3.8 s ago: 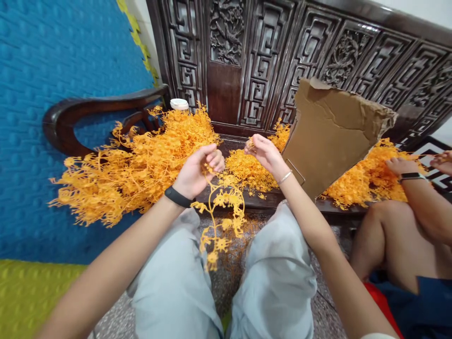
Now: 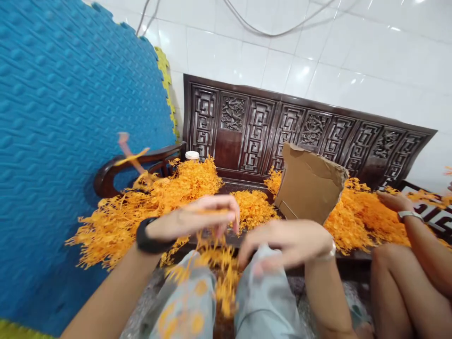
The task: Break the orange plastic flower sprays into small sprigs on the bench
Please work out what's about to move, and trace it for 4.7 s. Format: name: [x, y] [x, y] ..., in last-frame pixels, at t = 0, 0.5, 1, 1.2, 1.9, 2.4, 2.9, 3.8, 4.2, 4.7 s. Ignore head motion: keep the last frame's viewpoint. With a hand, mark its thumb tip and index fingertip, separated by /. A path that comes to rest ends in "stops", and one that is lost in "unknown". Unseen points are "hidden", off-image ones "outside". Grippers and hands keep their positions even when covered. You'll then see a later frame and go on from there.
orange plastic flower spray: [201, 268] [242, 216] [242, 217] [241, 216] [239, 222] [236, 223] [234, 228] [233, 236] [232, 233] [237, 223]
left hand: [234, 206]/[233, 216] [213, 182]/[222, 187] [229, 192]/[229, 195] [237, 204]/[234, 201] [242, 205]/[238, 207] [239, 203]/[239, 209] [233, 197]/[229, 203] [243, 208]/[240, 218] [238, 206]/[234, 212] [230, 188]/[235, 198]
right hand: [256, 256]/[250, 252] [239, 188]/[238, 195] [231, 199]/[232, 200] [235, 198]/[237, 197] [237, 199]/[239, 200] [238, 199]/[239, 199] [236, 198]/[239, 199] [255, 200]/[254, 196] [246, 194]/[246, 204] [237, 209]/[241, 209]

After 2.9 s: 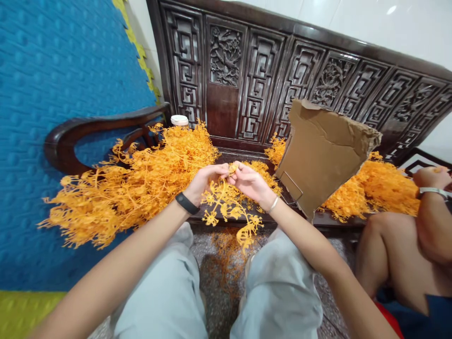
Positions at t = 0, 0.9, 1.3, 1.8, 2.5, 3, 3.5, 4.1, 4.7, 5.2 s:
orange plastic flower spray: [232, 207] [230, 216] [230, 211] [234, 200] [229, 191] [213, 216] [222, 193] [199, 195] [210, 206] [234, 222]
left hand: [228, 172]/[224, 179] [241, 185]/[238, 195] [236, 181]/[231, 188] [225, 160]/[231, 171] [184, 145]/[215, 150] [216, 152]/[239, 159] [216, 150]/[233, 169] [203, 150]/[214, 170] [223, 158]/[228, 177] [235, 171]/[239, 181]
right hand: [232, 172]/[237, 173] [254, 172]/[254, 168] [245, 167]/[244, 177] [234, 185]/[239, 184] [255, 161]/[257, 163] [218, 211]/[231, 204] [231, 179]/[229, 179] [236, 175]/[232, 168] [252, 160]/[252, 163] [253, 160]/[254, 162]

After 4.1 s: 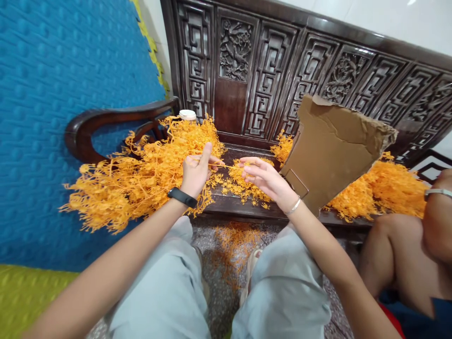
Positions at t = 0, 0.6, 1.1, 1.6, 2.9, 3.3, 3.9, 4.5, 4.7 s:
orange plastic flower spray: [208, 186] [219, 197] [241, 214] [242, 210] [238, 216] [239, 230] [273, 176] [237, 194] [229, 185]
left hand: [213, 142]/[223, 163] [233, 151]/[237, 170] [242, 165]/[247, 175] [239, 152]/[249, 166] [254, 218]/[262, 220] [252, 213]/[248, 217] [238, 195]/[251, 188] [252, 172]/[253, 168] [247, 160]/[248, 164]
right hand: [245, 168]/[241, 161] [259, 155]/[260, 158] [259, 156]/[261, 157] [276, 156]/[274, 158] [258, 191]/[236, 178] [244, 220]/[226, 195] [281, 153]/[274, 154] [236, 167]/[228, 170] [236, 164]/[229, 170]

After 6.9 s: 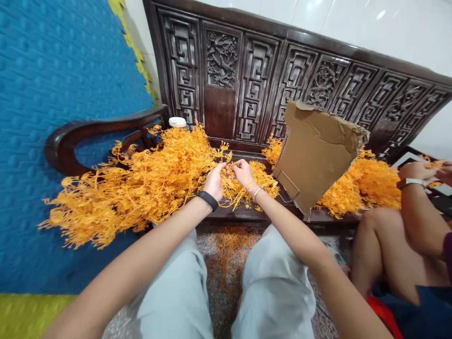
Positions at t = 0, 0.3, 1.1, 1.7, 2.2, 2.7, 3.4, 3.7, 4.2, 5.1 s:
orange plastic flower spray: [230, 179] [229, 174] [236, 184] [216, 210] [209, 212] [212, 209] [234, 191] [235, 189] [239, 212] [222, 208]
left hand: [227, 163]/[227, 168] [227, 160]/[227, 166] [233, 165]/[231, 172] [229, 176]/[225, 184] [214, 176]/[213, 185] [220, 175]/[219, 182] [235, 172]/[229, 176] [233, 170]/[230, 173] [241, 182]/[236, 187] [220, 179]/[217, 184]
right hand: [232, 165]/[234, 166] [230, 162]/[232, 162] [243, 158]/[244, 158] [250, 169]/[252, 168] [237, 157]/[239, 169] [230, 166]/[234, 169] [236, 155]/[238, 163] [236, 152]/[235, 161] [260, 155]/[260, 161] [247, 158]/[247, 163]

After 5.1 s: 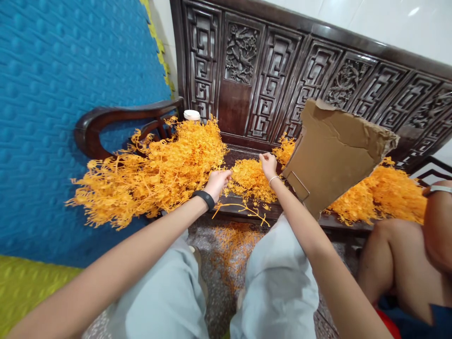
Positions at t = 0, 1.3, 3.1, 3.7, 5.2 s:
orange plastic flower spray: [233, 202] [243, 194] [236, 200] [228, 193] [244, 185]
left hand: [233, 174]/[229, 179] [245, 172]/[242, 175] [238, 182]/[237, 186] [224, 170]/[223, 175] [247, 169]/[245, 172]
right hand: [259, 155]/[258, 160] [249, 164]/[251, 163] [262, 167]/[262, 167] [243, 165]/[242, 166] [253, 157]/[253, 157]

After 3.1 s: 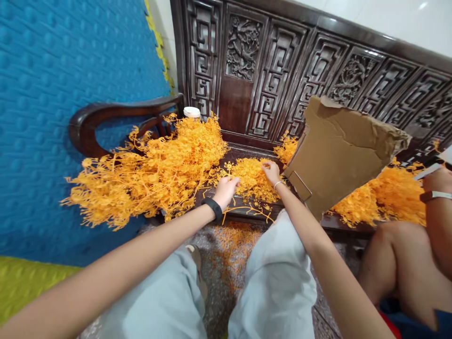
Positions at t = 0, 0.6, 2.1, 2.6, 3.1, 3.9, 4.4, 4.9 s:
orange plastic flower spray: [237, 201] [229, 193] [246, 184] [251, 198] [232, 188] [230, 178] [232, 179] [240, 189]
left hand: [240, 182]/[238, 186] [225, 169]/[224, 174] [249, 169]/[247, 171] [259, 178]/[257, 183] [233, 166]/[231, 171] [228, 159]/[226, 163] [229, 158]/[227, 163] [237, 162]/[236, 167]
right hand: [264, 166]/[264, 166] [244, 165]/[243, 165] [255, 157]/[255, 156] [273, 157]/[274, 157] [265, 166]/[266, 166] [237, 164]/[242, 153] [238, 165]/[241, 161] [254, 154]/[255, 154]

